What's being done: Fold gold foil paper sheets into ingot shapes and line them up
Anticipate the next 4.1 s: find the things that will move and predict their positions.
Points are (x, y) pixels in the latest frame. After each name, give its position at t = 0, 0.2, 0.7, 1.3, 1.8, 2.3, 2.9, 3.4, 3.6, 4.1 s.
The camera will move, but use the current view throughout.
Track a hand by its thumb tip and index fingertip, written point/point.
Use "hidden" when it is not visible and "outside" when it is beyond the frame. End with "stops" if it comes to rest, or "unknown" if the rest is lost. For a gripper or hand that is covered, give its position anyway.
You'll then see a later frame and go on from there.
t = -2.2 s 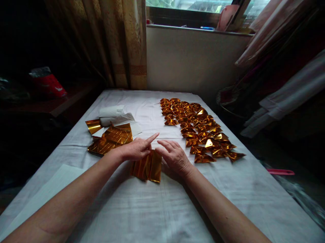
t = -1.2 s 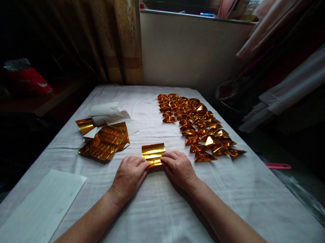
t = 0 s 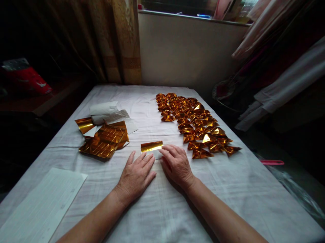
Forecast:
left hand: (155, 171)/(156, 159) (155, 170)/(156, 159) (143, 173)/(147, 163) (144, 160)/(144, 156) (142, 157)/(142, 156) (149, 166)/(153, 154) (150, 168)/(151, 156) (147, 165)/(149, 163) (145, 160)/(148, 160) (142, 159)/(147, 156)
right hand: (163, 157)/(159, 151) (156, 169)/(152, 157) (164, 168)/(161, 156) (167, 160)/(167, 145) (167, 158)/(161, 158) (161, 147)/(159, 152) (166, 163)/(158, 154) (160, 160)/(157, 162) (160, 155)/(157, 156) (159, 155)/(158, 156)

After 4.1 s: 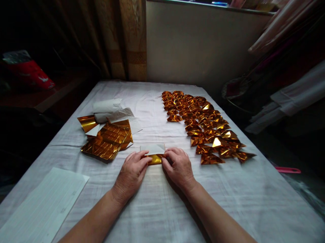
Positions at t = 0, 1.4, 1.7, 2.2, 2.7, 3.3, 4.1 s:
gold foil paper sheet: (154, 155) (153, 153) (152, 152) (150, 146) (152, 142) stops
left hand: (146, 162)/(152, 159) (147, 175)/(151, 165) (142, 173)/(147, 164) (148, 156)/(150, 154) (149, 152)/(150, 150) (146, 148)/(146, 149) (146, 148)/(145, 149)
right hand: (164, 157)/(163, 158) (164, 175)/(163, 158) (162, 167)/(162, 151) (155, 150)/(152, 149) (153, 151)/(152, 149) (153, 149)/(154, 154) (155, 148)/(153, 150)

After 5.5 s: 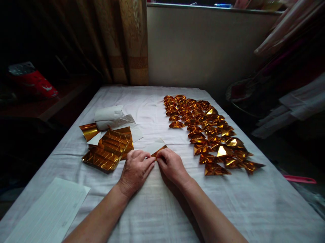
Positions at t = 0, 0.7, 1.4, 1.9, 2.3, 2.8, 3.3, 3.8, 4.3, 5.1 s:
gold foil paper sheet: (156, 149) (158, 151) (157, 150) (157, 151) (157, 151) (156, 150) (157, 151) (156, 152) (155, 154) (156, 158)
left hand: (153, 163)/(155, 160) (156, 166)/(158, 160) (158, 169)/(159, 158) (158, 171)/(159, 158) (158, 171)/(159, 157) (158, 171)/(162, 160) (158, 170)/(161, 160) (150, 162)/(155, 154) (150, 160)/(151, 153) (152, 162)/(154, 159)
right hand: (159, 158)/(157, 161) (174, 157)/(166, 149) (163, 159)/(162, 161) (165, 155)/(164, 156) (165, 153)/(166, 155) (163, 154)/(165, 154) (169, 152)/(165, 154) (160, 162)/(158, 157) stops

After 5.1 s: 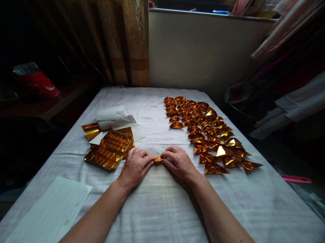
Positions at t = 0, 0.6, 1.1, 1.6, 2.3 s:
left hand: (153, 161)/(155, 159) (152, 158)/(151, 159) (151, 156)/(150, 156) (149, 156)/(149, 154) (150, 156)/(153, 154)
right hand: (162, 160)/(160, 158) (162, 153)/(164, 157) (161, 152)/(165, 156) (164, 150)/(165, 153) (152, 166)/(151, 151)

